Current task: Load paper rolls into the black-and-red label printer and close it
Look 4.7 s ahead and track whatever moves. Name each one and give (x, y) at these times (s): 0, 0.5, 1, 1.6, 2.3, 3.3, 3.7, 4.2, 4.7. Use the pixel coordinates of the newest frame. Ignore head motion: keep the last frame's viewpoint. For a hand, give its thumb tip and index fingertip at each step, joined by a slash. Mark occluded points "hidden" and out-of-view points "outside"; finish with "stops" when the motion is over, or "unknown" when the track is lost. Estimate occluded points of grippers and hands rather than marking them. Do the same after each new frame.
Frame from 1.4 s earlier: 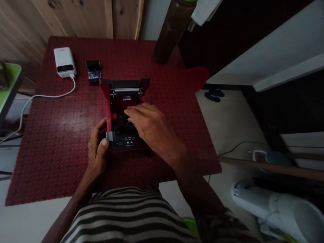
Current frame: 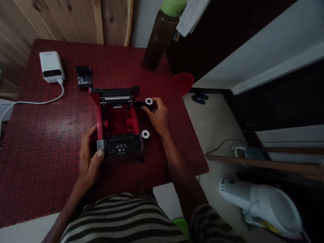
black paper roll with white end: (145, 136) (145, 135) (117, 127) (116, 127) (113, 130) hidden hidden hidden (119, 129)
right hand: (140, 106)/(147, 101) (146, 141)/(142, 132) (129, 128)/(118, 126) (122, 122)/(115, 128) (121, 128)/(116, 139) (119, 146)/(119, 147) (131, 149)/(131, 140) (127, 154)/(134, 136) (126, 154)/(134, 136)

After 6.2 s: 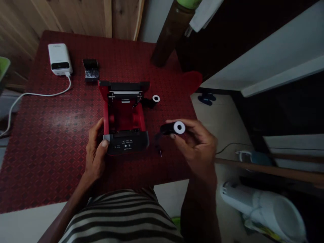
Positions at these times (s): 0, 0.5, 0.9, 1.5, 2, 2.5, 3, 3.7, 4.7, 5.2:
black paper roll with white end: (155, 101) (155, 101) (155, 101) (164, 116) (122, 121) (123, 122) (121, 123) hidden hidden hidden
black paper roll with white end: (178, 129) (153, 136) stops
left hand: (105, 139)/(105, 118) (105, 139)/(104, 118) (105, 138)/(105, 118) (106, 138)/(105, 119) (107, 138)/(106, 119) (107, 138)/(106, 118) (97, 110)/(98, 97) (112, 122)/(104, 108) (112, 136)/(107, 118) (110, 136)/(106, 119)
right hand: (165, 133)/(167, 123) (153, 144)/(149, 128) (155, 111)/(158, 100) (156, 127)/(153, 111) (130, 118)/(120, 120) (129, 118)/(118, 122) (125, 129)/(123, 137) (131, 137)/(122, 139) unknown

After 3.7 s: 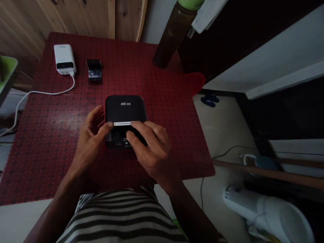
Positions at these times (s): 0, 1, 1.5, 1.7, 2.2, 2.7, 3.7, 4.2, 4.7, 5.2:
black paper roll with white end: hidden hidden hidden hidden (127, 123) (123, 120) (176, 93) (159, 102) stops
black paper roll with white end: (153, 134) (153, 134) (153, 134) (153, 134) (153, 134) (153, 134) (153, 134) (153, 134) (157, 134) (122, 119)
left hand: (114, 120)/(107, 106) (114, 133)/(109, 116) (112, 133)/(108, 117) (112, 133)/(108, 117) (112, 133)/(108, 116) (112, 143)/(107, 117) (126, 150)/(106, 117) stops

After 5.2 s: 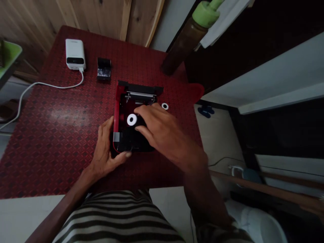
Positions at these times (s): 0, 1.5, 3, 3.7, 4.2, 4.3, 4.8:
left hand: (130, 152)/(115, 117) (117, 59)/(125, 80) (118, 130)/(115, 118) (118, 131)/(115, 119) (118, 132)/(116, 118) (118, 132)/(116, 118) (115, 130)/(115, 116)
right hand: (140, 123)/(131, 121) (139, 126)/(133, 133) (148, 149)/(159, 131) (133, 149)/(142, 135) (131, 150)/(142, 135) (130, 150)/(141, 135) (149, 151)/(151, 133)

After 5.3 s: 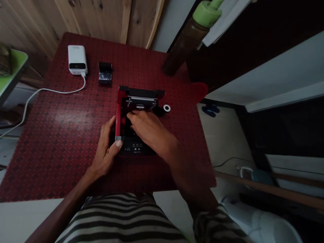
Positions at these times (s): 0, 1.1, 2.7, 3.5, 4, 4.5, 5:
black paper roll with white end: (166, 109) (166, 109) (132, 124) (132, 126) hidden hidden hidden
black paper roll with white end: (131, 124) (164, 141) stops
left hand: (118, 141)/(116, 117) (118, 139)/(116, 116) (121, 139)/(117, 116) (117, 90)/(117, 80) (125, 127)/(113, 109) (125, 129)/(119, 114) (119, 136)/(116, 122)
right hand: (133, 121)/(126, 123) (163, 150)/(162, 132) (134, 119)/(127, 122) (137, 130)/(133, 140) (145, 144)/(136, 146) (142, 143)/(132, 143) (144, 157)/(159, 134)

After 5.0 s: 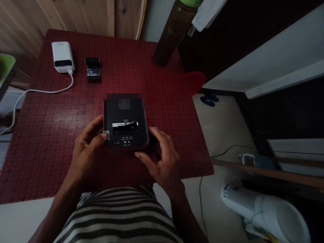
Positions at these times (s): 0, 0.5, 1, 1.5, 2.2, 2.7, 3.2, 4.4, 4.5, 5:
black paper roll with white end: hidden hidden (124, 121) (124, 121) (121, 114) (173, 97) (157, 106) (155, 105) stops
black paper roll with white end: (154, 132) (154, 132) (154, 132) (154, 132) (154, 132) (154, 132) (154, 132) (120, 118) (122, 118) (122, 122)
left hand: (107, 131)/(105, 117) (107, 131)/(107, 117) (108, 130)/(105, 116) (107, 129)/(106, 112) stops
right hand: (135, 150)/(148, 125) (134, 146)/(143, 131) (134, 144)/(142, 132) (148, 128)/(142, 124) (124, 113)/(117, 109) (162, 103)/(168, 93) (152, 110)/(156, 103) (124, 116)/(119, 120) (126, 115)/(119, 119) (128, 119)/(113, 125)

